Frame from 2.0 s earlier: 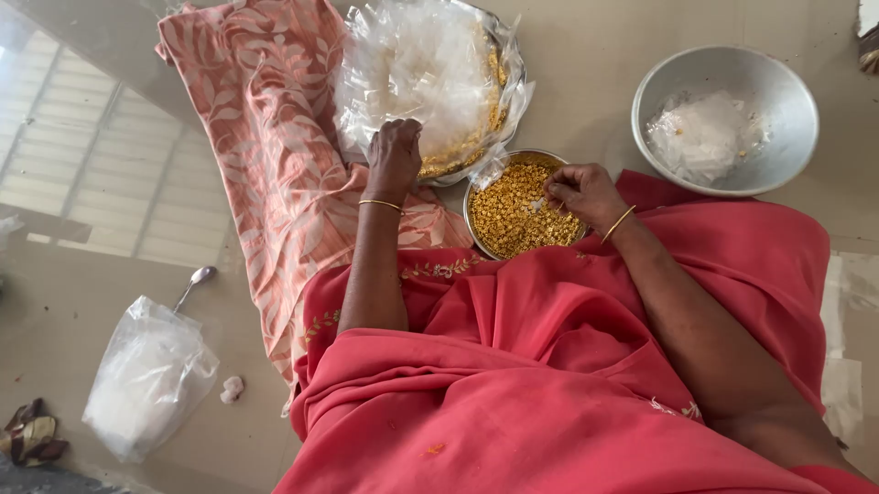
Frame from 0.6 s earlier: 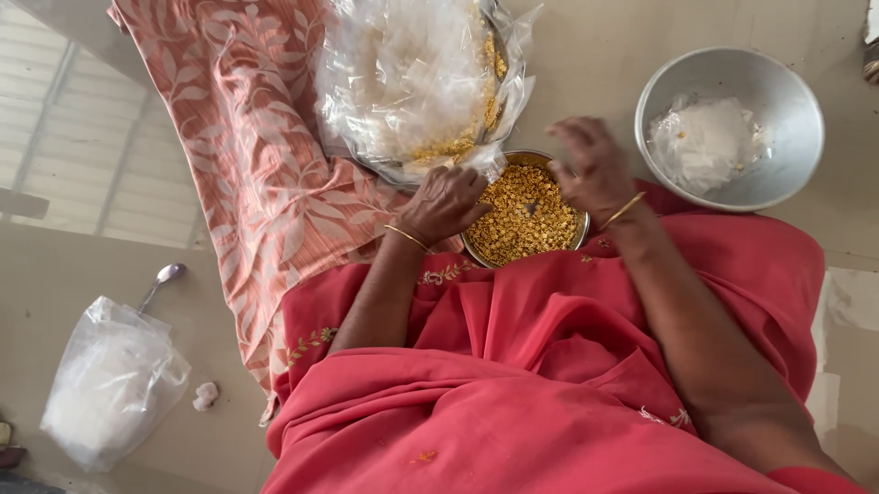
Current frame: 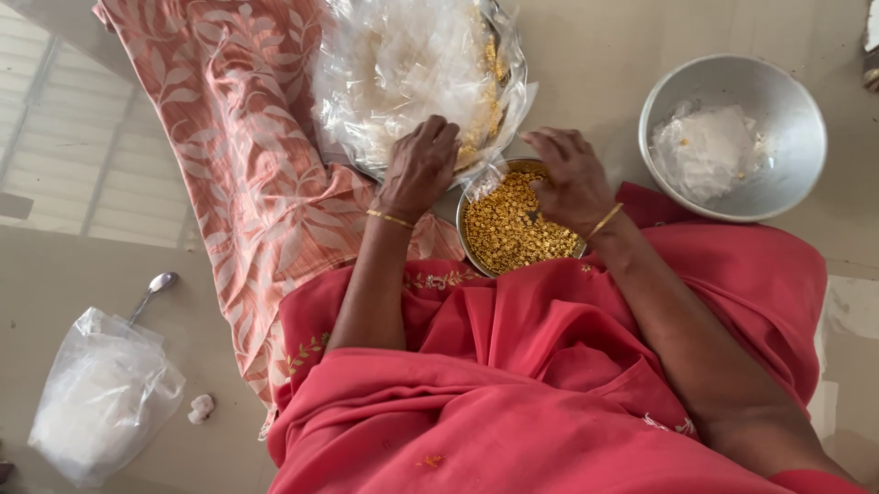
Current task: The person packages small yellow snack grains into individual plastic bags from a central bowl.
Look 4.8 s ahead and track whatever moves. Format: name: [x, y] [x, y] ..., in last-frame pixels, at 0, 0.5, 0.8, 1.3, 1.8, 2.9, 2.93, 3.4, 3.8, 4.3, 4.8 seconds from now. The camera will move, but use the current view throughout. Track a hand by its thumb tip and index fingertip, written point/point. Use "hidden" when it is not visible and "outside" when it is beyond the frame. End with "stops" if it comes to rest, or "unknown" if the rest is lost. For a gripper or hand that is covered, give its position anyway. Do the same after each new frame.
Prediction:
small clear plastic bag: hidden hidden hidden hidden hidden hidden hidden hidden [695, 131] [737, 111] [517, 219]
left hand: [457, 142]/[454, 137] [451, 222]/[443, 197] [445, 179]/[433, 121] [459, 163]/[442, 122] [463, 164]/[441, 125] [481, 158]/[454, 105] [484, 161]/[457, 107] [520, 226]/[516, 200] [506, 251]/[505, 238] [537, 276]/[543, 268] [507, 233]/[504, 204]
right hand: [535, 182]/[525, 136] [481, 137]/[480, 138] [472, 139]/[471, 113] [556, 118]/[572, 62] [441, 119]/[455, 75] [720, 134]/[728, 111] [714, 140]/[726, 112] [662, 146]/[668, 131] [683, 151]/[685, 132] [749, 91]/[750, 88] [538, 214]/[531, 218]

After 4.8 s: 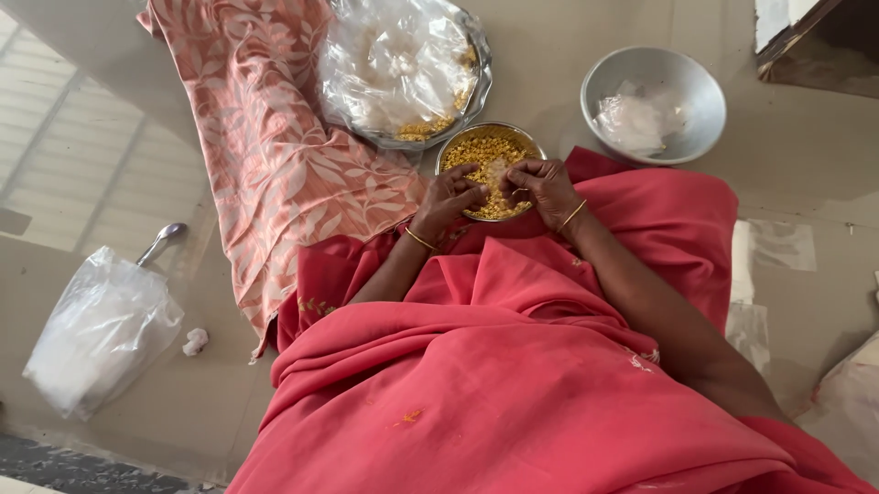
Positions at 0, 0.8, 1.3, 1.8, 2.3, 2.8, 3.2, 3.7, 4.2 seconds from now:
small clear plastic bag: [492, 178] [490, 189] [485, 185] [497, 178] [491, 191] [493, 191] [491, 191] [467, 189] [463, 188]
left hand: [483, 189]/[479, 167] [476, 178]/[479, 181] [484, 183]/[472, 191] [493, 199]/[477, 202] [494, 198]/[480, 193] [479, 207]/[496, 193] [478, 215]/[495, 196] [457, 188]/[465, 171] [453, 184]/[461, 172]
right hand: [510, 172]/[504, 177] [508, 190]/[505, 193] [502, 190]/[494, 175] [508, 173]/[505, 180] [486, 198]/[495, 199] [493, 191]/[507, 196] [491, 194]/[508, 197] [489, 207]/[492, 197] [487, 213]/[479, 202]

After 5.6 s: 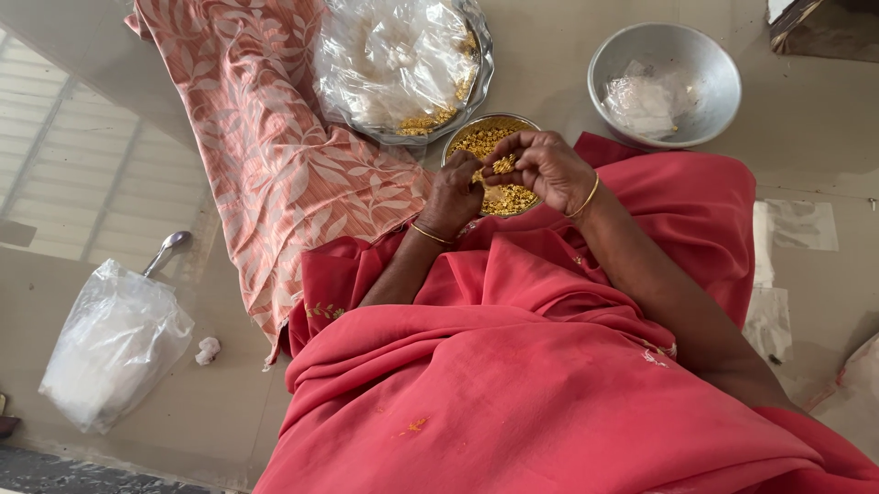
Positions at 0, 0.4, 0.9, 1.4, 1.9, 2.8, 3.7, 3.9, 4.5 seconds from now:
right hand: [519, 166]/[498, 153] [515, 171]/[490, 158] [505, 158]/[499, 148] [510, 199]/[506, 179] [494, 205]/[503, 194] [510, 202]/[502, 201] [500, 193]/[494, 191] [497, 187]/[493, 182] [495, 186]/[491, 182]

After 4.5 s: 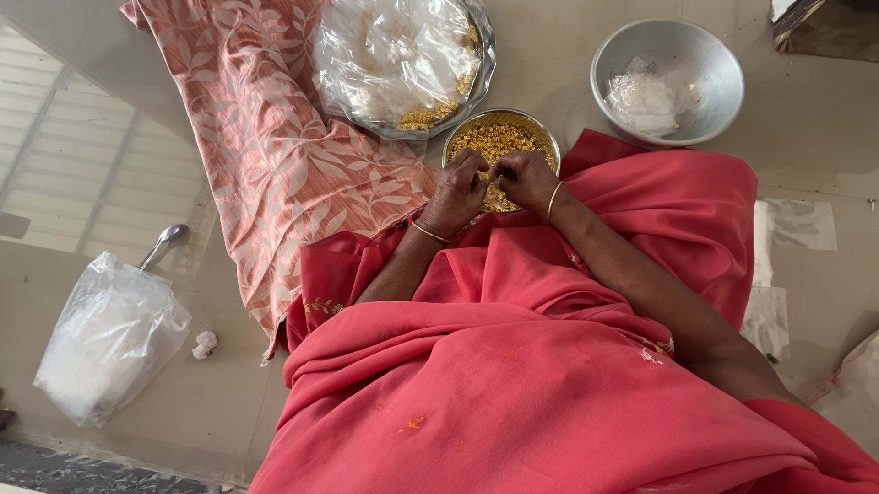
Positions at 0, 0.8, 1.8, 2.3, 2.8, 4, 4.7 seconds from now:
small clear plastic bag: [488, 184] [492, 193] [486, 190] [488, 177] [493, 178] [494, 173] [482, 163]
left hand: [485, 180]/[486, 168] [491, 197]/[486, 192] [473, 178]/[477, 175] [477, 174]/[482, 166] [486, 175]/[492, 164] [466, 167]/[487, 151] [443, 116]/[456, 106]
right hand: [498, 182]/[493, 178] [492, 199]/[493, 192] [507, 187]/[500, 185] [495, 170]/[491, 161] [502, 169]/[495, 150] [519, 159]/[521, 147] [514, 159]/[512, 152]

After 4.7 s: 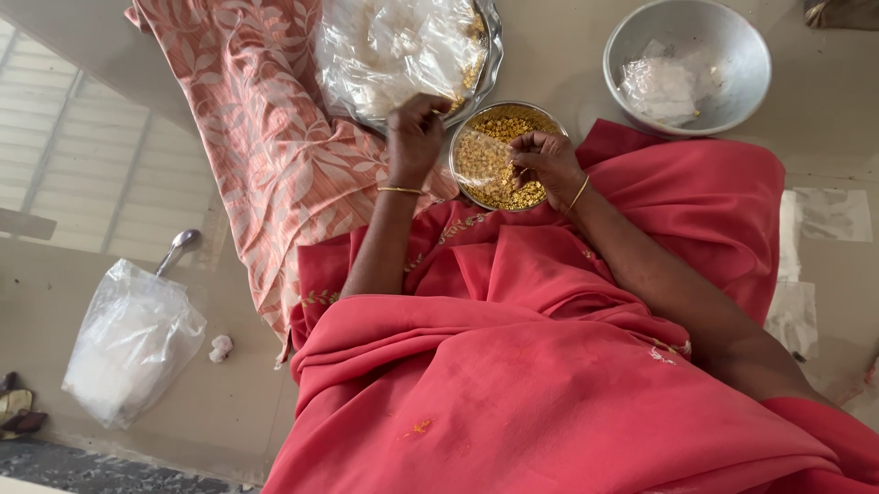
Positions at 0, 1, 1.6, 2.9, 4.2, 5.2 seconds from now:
small clear plastic bag: [481, 159] [441, 83] [428, 80] hidden hidden hidden
large aluminium bowl: [687, 67] [687, 67] [687, 67] [687, 67] [687, 67] [636, 104]
left hand: [439, 114]/[451, 104] [414, 79]/[423, 77] [399, 54]/[398, 31] [417, 198]/[411, 163] [496, 243]/[485, 242] [505, 239]/[481, 239]
right hand: [514, 154]/[512, 147] [516, 146]/[510, 143] [509, 147]/[503, 145] [524, 155]/[525, 147] [570, 217]/[581, 214] [611, 119]/[629, 109]

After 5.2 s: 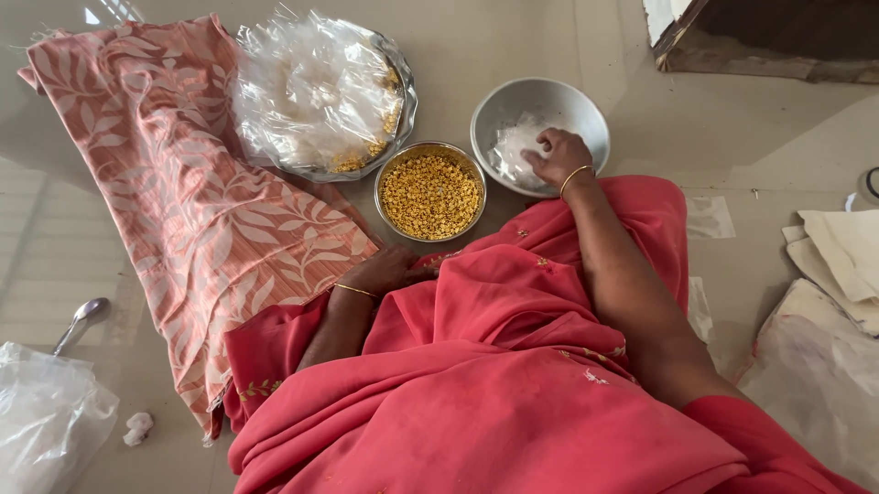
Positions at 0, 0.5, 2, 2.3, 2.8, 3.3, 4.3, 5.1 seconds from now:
small clear plastic bag: hidden [545, 144] [426, 200] [428, 205] [422, 204] [435, 206] [391, 216] [393, 216]
left hand: [436, 271]/[413, 273] [434, 266]/[416, 270] [405, 199]/[396, 189] [408, 207]/[406, 190] [403, 200]/[395, 187] [440, 232]/[422, 204] [385, 216]/[391, 196] [384, 222]/[392, 199]
right hand: [521, 149]/[536, 139] [516, 181]/[533, 156] [448, 201]/[455, 209] [442, 204]/[456, 216] [442, 198]/[449, 211] [443, 196]/[453, 209] [442, 219]/[433, 187] [453, 172]/[440, 181]

